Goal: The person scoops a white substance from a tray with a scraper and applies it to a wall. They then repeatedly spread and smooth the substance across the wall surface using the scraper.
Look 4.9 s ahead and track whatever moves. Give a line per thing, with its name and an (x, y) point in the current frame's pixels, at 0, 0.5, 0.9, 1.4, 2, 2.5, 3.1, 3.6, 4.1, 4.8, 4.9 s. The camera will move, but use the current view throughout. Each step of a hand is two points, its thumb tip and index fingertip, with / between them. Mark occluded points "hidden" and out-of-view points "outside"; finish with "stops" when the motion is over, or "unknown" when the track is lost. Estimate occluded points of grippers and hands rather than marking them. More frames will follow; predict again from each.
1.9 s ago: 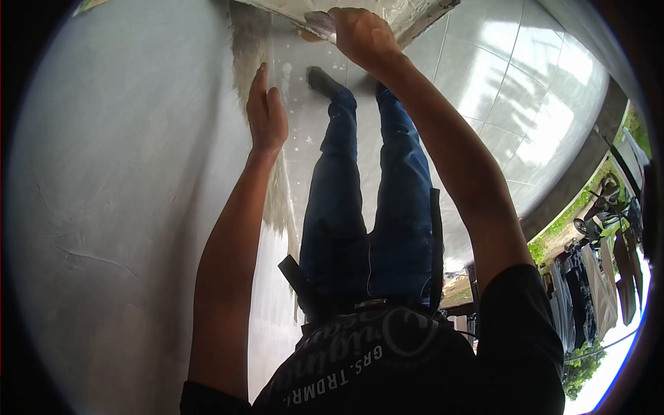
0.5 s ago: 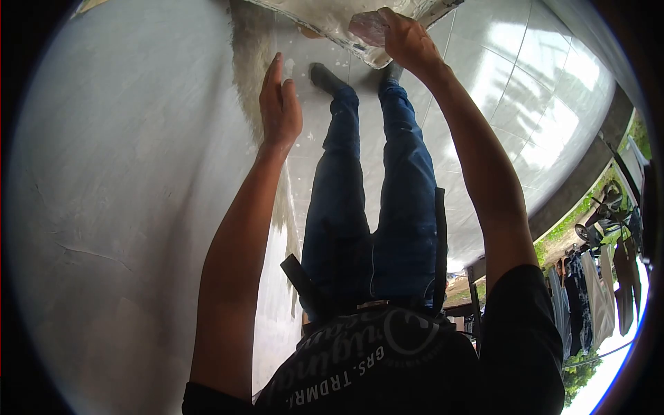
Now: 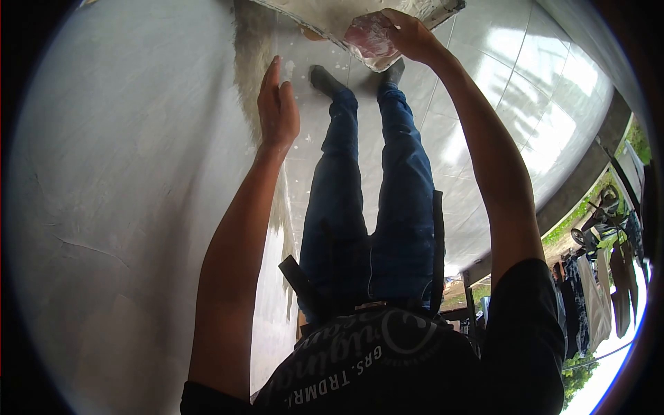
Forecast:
red plastic scraper: (370, 35) (412, 19) (475, 21) (620, 144) hidden hidden hidden hidden hidden hidden hidden
left hand: (285, 82)/(278, 58) (264, 105)/(247, 70) (311, 148)/(276, 94) (269, 335)/(151, 296) unknown
right hand: (388, 25)/(380, 11) (439, 25)/(420, 12) (496, 43)/(481, 14) (604, 183)/(614, 134) unknown

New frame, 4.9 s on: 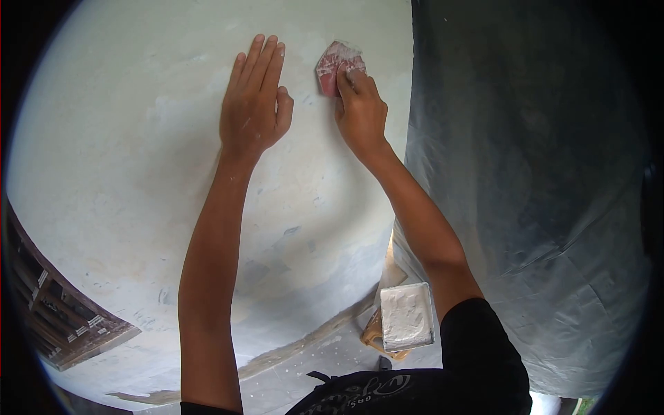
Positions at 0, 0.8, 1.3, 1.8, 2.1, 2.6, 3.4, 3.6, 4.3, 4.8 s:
red plastic scraper: (339, 67) (322, 127) (386, 56) (346, 75) (332, 91) (319, 96) (346, 90) (354, 58) (321, 127) (324, 122)
right hand: (344, 96)/(340, 73) (331, 156)/(327, 130) (381, 80)/(381, 62) (346, 112)/(346, 79) (339, 121)/(331, 94) (325, 124)/(318, 96) (349, 117)/(350, 85) (356, 89)/(357, 64) (331, 149)/(324, 122) (334, 143)/(328, 111)

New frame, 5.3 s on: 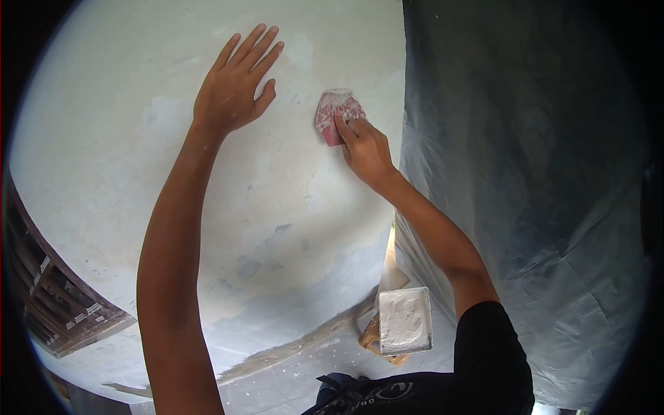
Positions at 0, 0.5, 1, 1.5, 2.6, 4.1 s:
red plastic scraper: (338, 114) (328, 101) (336, 93) (339, 87) (324, 103) (322, 101)
right hand: (347, 137)/(332, 112) (338, 127)/(324, 101) (344, 120)/(334, 95) (347, 113)/(336, 87) (333, 127)/(324, 100) (332, 123)/(319, 97)

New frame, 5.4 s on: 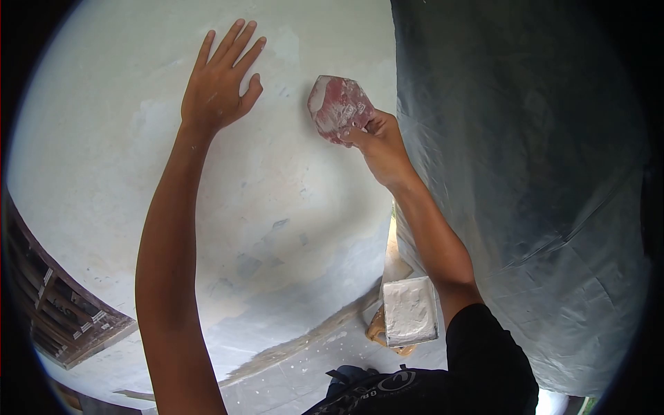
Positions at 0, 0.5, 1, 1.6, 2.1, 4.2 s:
red plastic scraper: (339, 108) (358, 46) (295, 112) (305, 85) (312, 91) (316, 110)
right hand: (339, 133)/(332, 117) (355, 74)/(356, 46) (304, 140)/(302, 102) (316, 119)/(312, 79) (325, 112)/(321, 77) (335, 128)/(319, 95)

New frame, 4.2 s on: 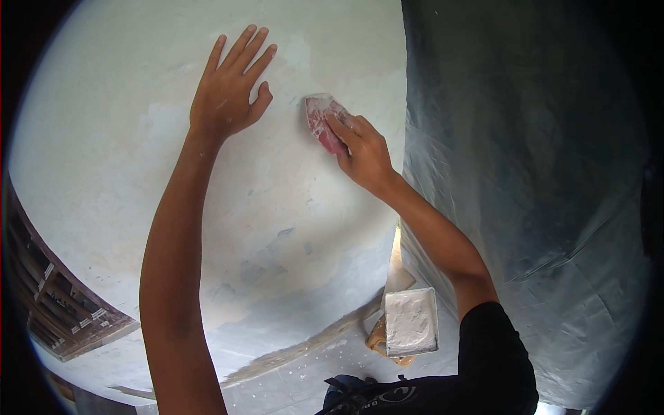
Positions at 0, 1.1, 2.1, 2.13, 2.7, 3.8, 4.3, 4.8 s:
red plastic scraper: (326, 120) (314, 82) (310, 114) (312, 96) (325, 69) (332, 42) (341, 57) (328, 89)
right hand: (344, 139)/(329, 106) (328, 116)/(318, 76) (328, 134)/(316, 99) (327, 125)/(316, 89) (336, 102)/(328, 65) (344, 74)/(338, 39) (349, 89)/(348, 54) (340, 118)/(335, 81)

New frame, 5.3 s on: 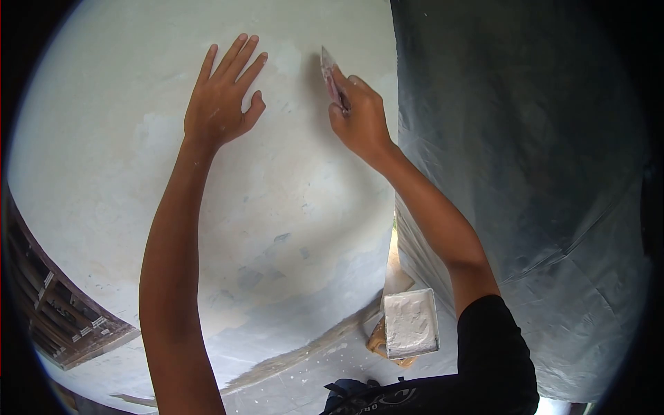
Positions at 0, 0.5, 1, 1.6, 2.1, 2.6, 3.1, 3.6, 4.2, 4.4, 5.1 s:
red plastic scraper: (332, 78) (332, 50) (344, 57) (321, 86) (313, 135) (296, 124) (310, 123) (309, 109) (348, 143) (411, 187) (452, 293)
right hand: (340, 103)/(338, 68) (338, 78)/(341, 50) (346, 80)/(343, 47) (333, 119)/(327, 82) (328, 159)/(319, 122) (316, 142)/(305, 107) (325, 143)/(319, 110) (318, 132)/(316, 101) (346, 172)/(341, 151) (405, 207)/(400, 193) (450, 302)/(450, 304)

